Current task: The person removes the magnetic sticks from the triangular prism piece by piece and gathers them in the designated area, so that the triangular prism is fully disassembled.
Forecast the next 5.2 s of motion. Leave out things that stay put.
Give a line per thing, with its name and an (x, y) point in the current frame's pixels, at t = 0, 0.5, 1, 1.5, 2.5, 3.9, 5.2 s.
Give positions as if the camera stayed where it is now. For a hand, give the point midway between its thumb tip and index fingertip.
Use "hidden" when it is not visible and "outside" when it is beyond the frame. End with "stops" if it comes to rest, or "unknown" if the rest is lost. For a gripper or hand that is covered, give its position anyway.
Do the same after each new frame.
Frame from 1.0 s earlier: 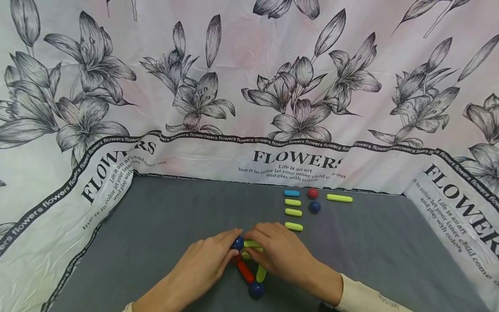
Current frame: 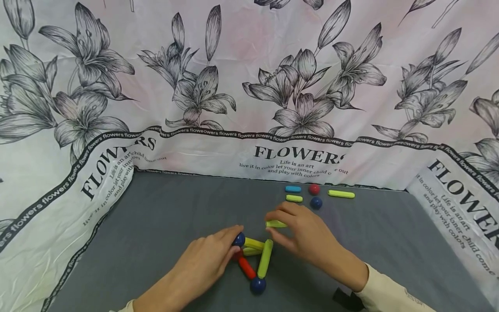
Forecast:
short lime-green magnetic stick: (276, 224) (294, 231) (294, 236) (295, 233) stops
long lime-green magnetic stick: (265, 259) (265, 259) (265, 259) (265, 259) (269, 246) (264, 266) (338, 206)
right hand: (271, 226) (289, 232) (290, 237) (292, 233) (265, 280) (269, 281) (338, 210)

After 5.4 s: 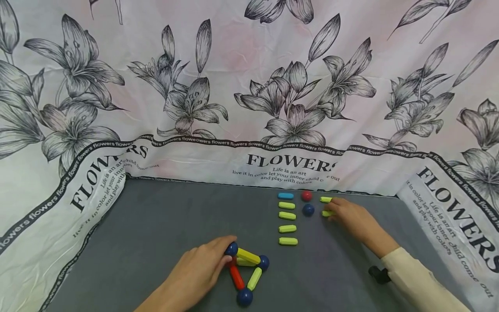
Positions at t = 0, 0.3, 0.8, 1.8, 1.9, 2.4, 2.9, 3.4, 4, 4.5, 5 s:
dark blue magnetic ball: (232, 249) (232, 249) (232, 249) (231, 248) (230, 247) (231, 248) (231, 247) (237, 243) (241, 246) (242, 245) (249, 242)
long yellow magnetic stick: (249, 257) (249, 257) (249, 257) (248, 256) (247, 256) (245, 259) (244, 257) (240, 260) (247, 282) (250, 276) (250, 276)
dark blue magnetic ball: (264, 263) (264, 263) (264, 263) (262, 263) (261, 262) hidden hidden hidden (260, 293) stops
magnetic stick-and-ball triangle structure: (246, 276) (246, 276) (246, 276) (245, 275) (245, 275) (243, 278) (243, 277) (237, 281) stops
left hand: (239, 248) (239, 248) (240, 248) (239, 246) (239, 246) (239, 246) (238, 249) (239, 268) (238, 275) (238, 275) (240, 271)
right hand: (329, 215) (329, 214) (329, 212) (270, 245) (263, 247) (243, 247) (241, 249) (244, 248) (240, 245) (244, 245) (249, 242)

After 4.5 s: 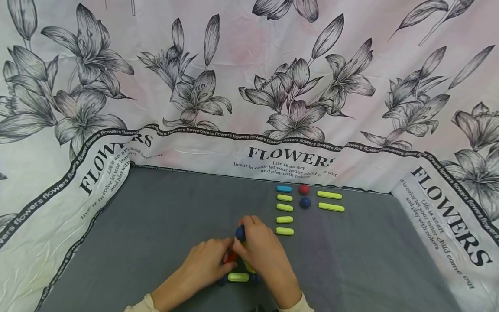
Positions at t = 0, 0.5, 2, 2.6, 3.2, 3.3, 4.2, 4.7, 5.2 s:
dark blue magnetic ball: (242, 233) (249, 230) (312, 217) (308, 218) stops
long yellow magnetic stick: (250, 265) (250, 265) (250, 265) (250, 265) (250, 265) (250, 265) (255, 248) (263, 255) (269, 261)
right hand: (244, 233) (249, 230) (313, 214) (311, 215) (281, 220) (274, 225) (255, 259) (260, 264) (265, 265)

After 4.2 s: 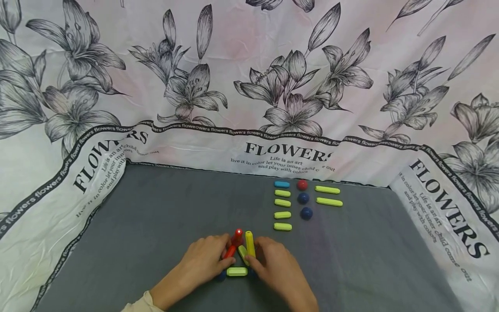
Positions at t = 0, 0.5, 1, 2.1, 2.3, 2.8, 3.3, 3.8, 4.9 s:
long yellow magnetic stick: (250, 245) (259, 252) (265, 257) (337, 227) (341, 219) (336, 214) (329, 214) stops
right hand: (252, 255) (258, 260) (263, 261) (336, 224) (342, 217) (340, 215) (335, 215) (334, 215) (316, 203)

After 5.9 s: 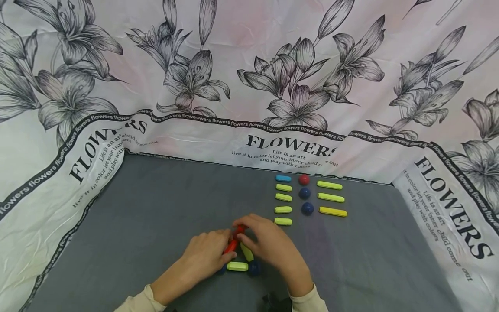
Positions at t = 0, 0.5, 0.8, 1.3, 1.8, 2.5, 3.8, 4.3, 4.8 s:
short red magnetic stick: (240, 229) (250, 230) (254, 234) (252, 235) (252, 237) (277, 231) (279, 235) (277, 236) (283, 237)
left hand: (237, 250) (238, 250) (238, 249) (238, 251) (238, 251) (240, 251) (240, 250) (240, 251) (251, 243)
right hand: (239, 231) (250, 231) (256, 235) (250, 235) (250, 236) (275, 231) (279, 236) (274, 239) (262, 267)

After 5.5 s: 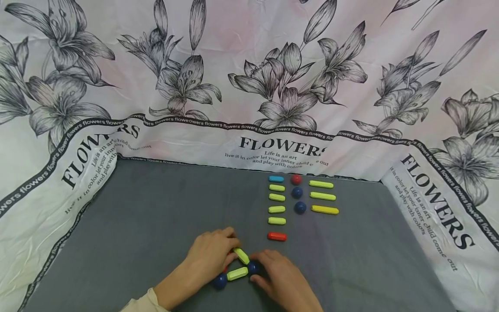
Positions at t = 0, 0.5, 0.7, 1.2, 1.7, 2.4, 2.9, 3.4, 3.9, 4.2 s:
dark blue magnetic ball: (253, 268) (255, 265) (255, 265) (258, 266) (279, 253) (304, 223) stops
magnetic stick-and-ball triangle structure: (235, 264) (235, 269) (236, 270) (238, 274) stops
left hand: (244, 251) (241, 255) (241, 257) (242, 260) stops
right hand: (254, 269) (254, 267) (255, 266) (257, 267) (278, 251) (305, 222) (305, 222) (304, 221) (268, 272) (250, 286)

